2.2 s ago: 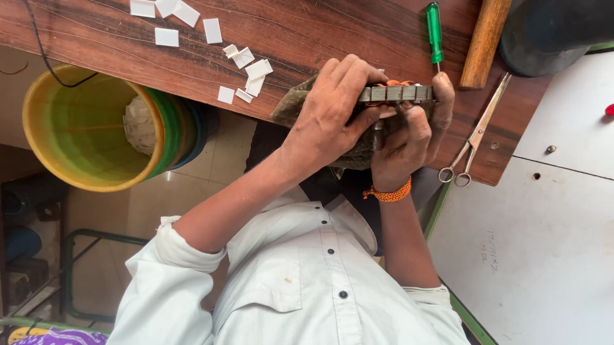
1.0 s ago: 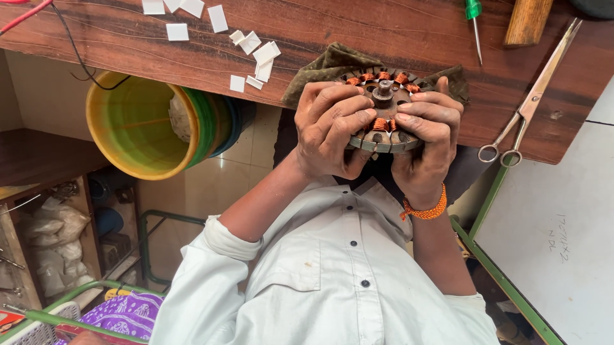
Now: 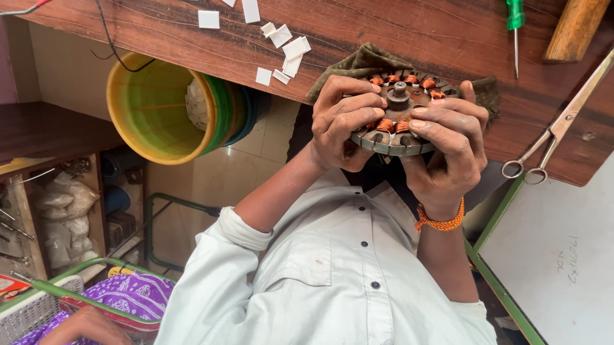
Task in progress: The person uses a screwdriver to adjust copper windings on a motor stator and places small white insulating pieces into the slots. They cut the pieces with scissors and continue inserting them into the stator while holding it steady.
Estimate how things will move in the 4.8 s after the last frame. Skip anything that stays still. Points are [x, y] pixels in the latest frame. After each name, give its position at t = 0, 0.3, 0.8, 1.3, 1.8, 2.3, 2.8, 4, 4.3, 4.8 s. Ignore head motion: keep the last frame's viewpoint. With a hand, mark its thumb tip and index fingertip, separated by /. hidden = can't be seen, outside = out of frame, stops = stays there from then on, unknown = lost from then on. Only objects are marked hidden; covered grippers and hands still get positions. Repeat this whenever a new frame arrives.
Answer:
motor stator with copper windings: [398, 112] [400, 113] [407, 108] [410, 111] [410, 111] [409, 111] [409, 113] [409, 105] [410, 107] [404, 110]
green-handled screwdriver: [515, 24] [515, 24] outside [565, 166] [492, 177] [498, 142] [495, 147] [495, 159] [502, 150] [484, 171]
left hand: [389, 135]/[377, 110] [390, 139]/[382, 114] [392, 137]/[388, 106] [396, 143]/[392, 108] [397, 146]/[392, 111] [396, 143]/[393, 109] [402, 144]/[396, 112] [403, 127]/[420, 109] [402, 138]/[427, 113] [392, 138]/[422, 110]
right hand: [393, 131]/[414, 127] [444, 189]/[450, 143] [513, 2]/outside [539, 171]/outside [470, 176]/[559, 174] [500, 140]/[570, 126] [501, 153]/[583, 139] [500, 162]/[558, 180] [504, 155]/[570, 164] [475, 170]/[545, 159]

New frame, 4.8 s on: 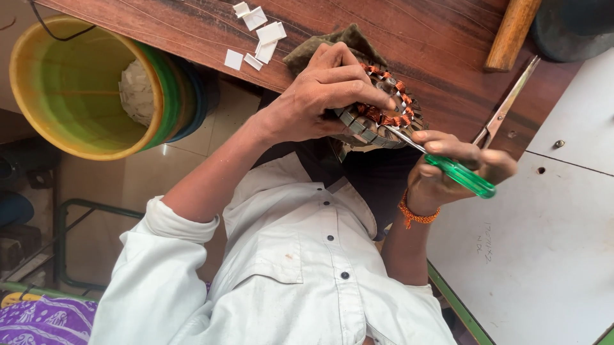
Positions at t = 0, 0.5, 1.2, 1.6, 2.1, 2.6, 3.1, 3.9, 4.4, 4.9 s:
motor stator with copper windings: [371, 105] [384, 106] [383, 106] [386, 110] [387, 107] [387, 106] [391, 111] [401, 111] stops
green-handled screwdriver: [441, 162] [457, 171] [472, 151] [469, 151] [494, 164] [518, 177] [468, 180] [473, 179] [492, 177] [480, 176]
left hand: [358, 132]/[390, 105] [384, 133]/[410, 109] [383, 134]/[415, 111] [382, 133]/[407, 113] [391, 133]/[411, 103] [393, 137]/[408, 106] [389, 137]/[415, 115] [396, 141]/[427, 112] [396, 142]/[426, 115] [396, 142]/[419, 113]
right hand: [432, 162]/[487, 151] [425, 159]/[458, 154] [425, 139]/[460, 129] [423, 142]/[446, 124] [487, 170]/[494, 146] [512, 185]/[519, 162] [448, 180]/[468, 161] [452, 173]/[470, 162] [482, 183]/[500, 161] [459, 174]/[479, 159]

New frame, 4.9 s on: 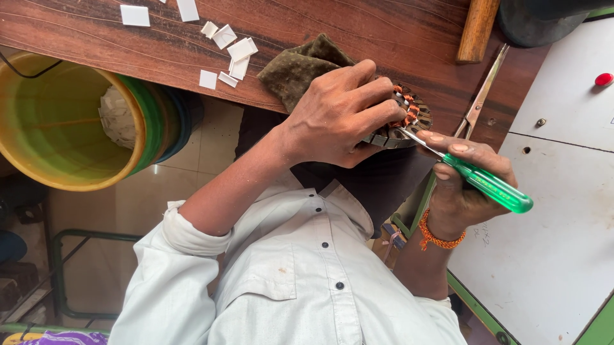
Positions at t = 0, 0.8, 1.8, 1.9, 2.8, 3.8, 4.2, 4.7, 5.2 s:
motor stator with copper windings: [381, 112] [380, 112] [380, 107] [377, 108] [362, 69] [370, 69] [371, 72] [387, 71] [388, 85]
green-handled screwdriver: [463, 169] [469, 162] [471, 132] [462, 150] [489, 126] [395, 112] [384, 117] [408, 122] [407, 129]
left hand: [380, 142]/[398, 113] [385, 141]/[401, 113] [385, 134]/[395, 104] [381, 137]/[390, 106] [361, 97]/[364, 48] [373, 85]/[378, 55] [372, 92]/[377, 63] [398, 89]/[418, 57] [400, 99]/[421, 72]
right hand: [443, 168]/[460, 152] [454, 167]/[467, 143] [437, 135]/[453, 109] [446, 147]/[455, 118] [479, 152]/[491, 135] [384, 109]/[394, 89] [381, 118]/[386, 95] [400, 118]/[414, 92] [411, 140]/[416, 109]

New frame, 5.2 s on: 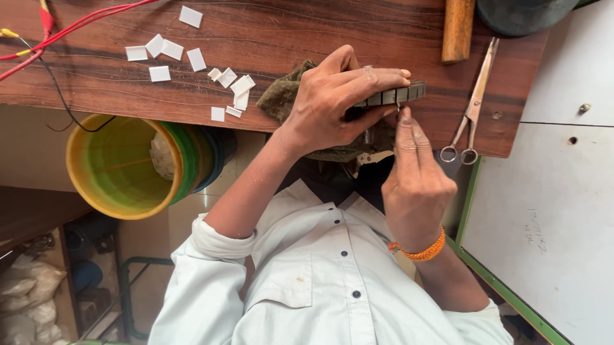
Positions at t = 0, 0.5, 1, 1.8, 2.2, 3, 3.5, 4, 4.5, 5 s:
motor stator with copper windings: [374, 96] [372, 113] [360, 114] [359, 115] [354, 107] [370, 113] [359, 117] stops
green-handled screwdriver: [403, 134] [386, 160] [420, 160] [401, 144] [408, 145] [413, 180] [531, 207] [482, 197] [420, 170] [429, 139]
left hand: [391, 106]/[401, 79] [377, 143]/[383, 79] [350, 141]/[359, 112] [359, 142]/[350, 116] [352, 134]/[350, 103] [370, 148]/[378, 115] [354, 152]/[355, 122] [346, 150]/[352, 120] [340, 138]/[366, 117] [348, 140]/[374, 113]
right hand: [410, 144]/[407, 113] [387, 157]/[399, 133] [386, 154]/[418, 122] [369, 129]/[385, 119] [379, 147]/[395, 114] [422, 178]/[422, 151] [504, 221]/[525, 213] [458, 191]/[499, 170] [391, 168]/[401, 150] [398, 129]/[418, 115]

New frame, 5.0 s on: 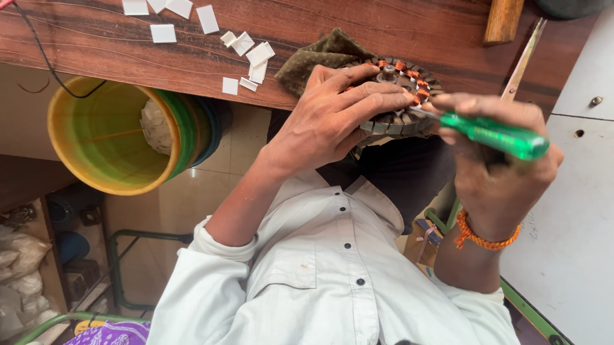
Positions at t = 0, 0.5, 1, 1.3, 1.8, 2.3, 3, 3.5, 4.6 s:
motor stator with copper windings: [389, 96] [389, 88] [392, 72] [395, 67] [403, 59] [389, 67] [390, 58] [388, 63] [397, 95]
green-handled screwdriver: [475, 129] [494, 85] [489, 123] [482, 94] [489, 110] [574, 89] [436, 96] [429, 105] [404, 156]
left hand: [369, 123]/[408, 95] [385, 112]/[406, 71] [390, 96]/[403, 31] [394, 92]/[405, 50] [410, 76]/[423, 39] [381, 84]/[399, 49] [387, 80]/[400, 40] [382, 78]/[390, 46] [375, 121]/[399, 94]
right hand: [440, 116]/[466, 102] [462, 83]/[488, 65] [468, 115]/[488, 96] [451, 94]/[479, 67] [467, 105]/[489, 88] [556, 119]/[546, 105] [430, 84]/[428, 70] [448, 114]/[422, 86] [401, 142]/[396, 142]

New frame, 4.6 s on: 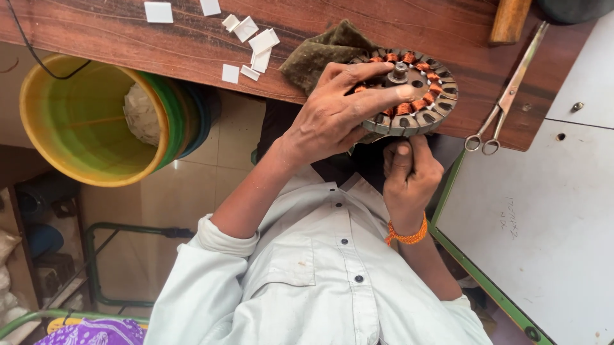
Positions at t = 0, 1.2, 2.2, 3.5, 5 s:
green-handled screwdriver: [404, 153] [438, 161] [467, 173] [526, 218] [508, 132]
left hand: [375, 117]/[404, 91] [395, 117]/[410, 92] [411, 119]/[409, 91] [412, 119]/[416, 91] [416, 121]/[419, 95]
right hand: [403, 139]/[395, 139] [443, 155]/[424, 143] [462, 210]/[485, 151] [489, 204]/[500, 170] [475, 118]/[532, 118]

